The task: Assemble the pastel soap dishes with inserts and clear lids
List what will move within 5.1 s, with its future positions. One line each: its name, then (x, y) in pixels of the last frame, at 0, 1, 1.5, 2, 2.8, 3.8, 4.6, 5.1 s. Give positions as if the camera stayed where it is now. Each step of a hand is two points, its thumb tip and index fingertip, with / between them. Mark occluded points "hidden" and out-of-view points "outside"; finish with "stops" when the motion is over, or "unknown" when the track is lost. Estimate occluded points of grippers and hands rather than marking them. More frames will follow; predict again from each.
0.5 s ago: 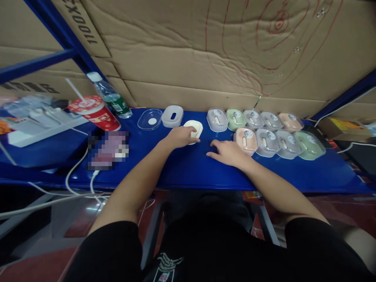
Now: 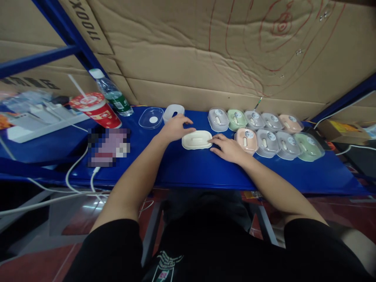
cream soap dish base: (197, 140) (197, 145) (196, 153) hidden hidden hidden hidden hidden
gray slotted soap dish insert: (174, 113) (190, 119) (199, 143) (197, 138) (196, 138) (197, 141) (204, 140) (218, 149)
clear lid with round sticker: (151, 118) (151, 118) (151, 118) (151, 118) (194, 119) (197, 137) (204, 137) (218, 146)
left hand: (194, 130)/(193, 126) (190, 130)/(187, 109) (191, 156)/(202, 129) (190, 146)/(193, 121) (186, 108)/(186, 105) (197, 130)/(194, 132) (200, 128)/(193, 137) (210, 127)/(208, 131)
right hand: (211, 149)/(208, 142) (210, 148)/(208, 133) (208, 153)/(206, 132) (210, 151)/(208, 131) (209, 146)/(216, 119) (207, 142)/(208, 124) (219, 140)/(210, 125) (210, 151)/(210, 131)

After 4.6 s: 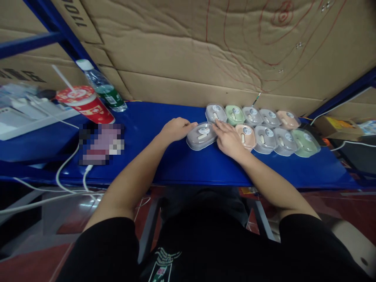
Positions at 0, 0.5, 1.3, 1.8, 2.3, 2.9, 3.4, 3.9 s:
gray slotted soap dish insert: (201, 137) (216, 146) (221, 136) stops
clear lid with round sticker: (201, 134) (216, 143) (222, 133) stops
left hand: (197, 124)/(191, 133) (208, 123)/(205, 127) (211, 142)/(210, 137) (211, 142)/(210, 137) (210, 144)/(210, 137) stops
right hand: (217, 137)/(208, 121) (208, 148)/(208, 127) (214, 142)/(214, 129) (214, 145)/(213, 130) stops

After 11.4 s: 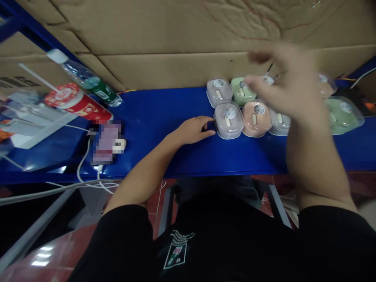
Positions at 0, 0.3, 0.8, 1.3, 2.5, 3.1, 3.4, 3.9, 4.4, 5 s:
gray slotted soap dish insert: (229, 121) (227, 122) (212, 128) (212, 124) (214, 125) (212, 122) (212, 122) (209, 114) (209, 115) (219, 98)
clear lid with round sticker: (229, 118) (227, 119) (213, 125) (213, 122) hidden (173, 97) (172, 96) (157, 98) stops
left hand: (215, 133)/(214, 122) (216, 132)/(214, 115) (209, 141)/(207, 102) (211, 137)/(209, 107) unknown

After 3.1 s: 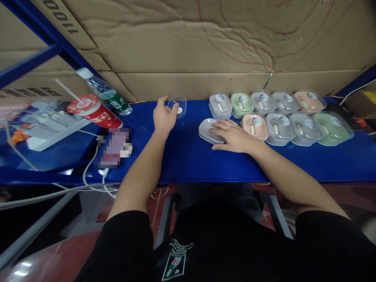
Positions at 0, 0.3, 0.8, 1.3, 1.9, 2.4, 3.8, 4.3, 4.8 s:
cream soap dish base: hidden hidden hidden hidden hidden (172, 99) (179, 112) stops
gray slotted soap dish insert: (212, 131) (212, 131) (210, 124) (209, 125) (219, 110) (218, 112) (207, 124) (197, 116) (166, 111)
clear lid with round sticker: (177, 108) (177, 107) (163, 109) (163, 109) (163, 110) (163, 110) (163, 110) (162, 109) (145, 111)
left hand: (178, 105)/(170, 99) (198, 122)/(196, 114) (186, 117)/(180, 112) (184, 117)/(175, 116) (217, 131)/(213, 134) (191, 118)/(191, 119) (195, 123)/(195, 120) (170, 112)/(168, 115) (154, 113)/(154, 118)
right hand: (212, 150)/(207, 132) (213, 146)/(210, 128) (210, 136)/(209, 123) (209, 135)/(209, 122) (220, 118)/(220, 101) (228, 112)/(217, 112) (213, 139)/(209, 134) (203, 129)/(198, 125) (177, 127)/(170, 111)

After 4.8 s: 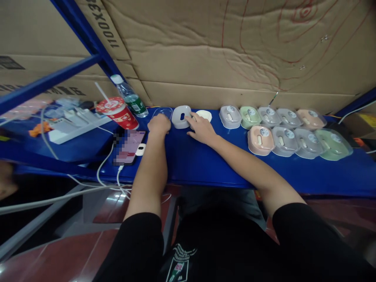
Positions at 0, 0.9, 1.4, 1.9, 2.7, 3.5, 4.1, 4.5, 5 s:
gray slotted soap dish insert: (182, 117) (190, 116) (195, 117) stops
clear lid with round sticker: (230, 115) (226, 123) (222, 126) (199, 120) (166, 111) stops
gray slotted soap dish insert: (230, 118) (226, 125) (221, 129) (220, 132) (219, 132) (223, 116) (245, 107) (237, 108) (185, 93)
cream soap dish base: hidden hidden hidden hidden hidden hidden (224, 121) (221, 125) (218, 132)
left hand: (169, 118)/(167, 122) (195, 119)/(186, 113) (210, 126)/(212, 114) unknown
right hand: (188, 132)/(184, 117) (218, 133)/(221, 117) (215, 137)/(215, 117) (215, 135)/(217, 116) (218, 142)/(216, 122) (223, 122)/(226, 106) (228, 116)/(238, 99) (217, 126)/(225, 105) (213, 136)/(217, 129)

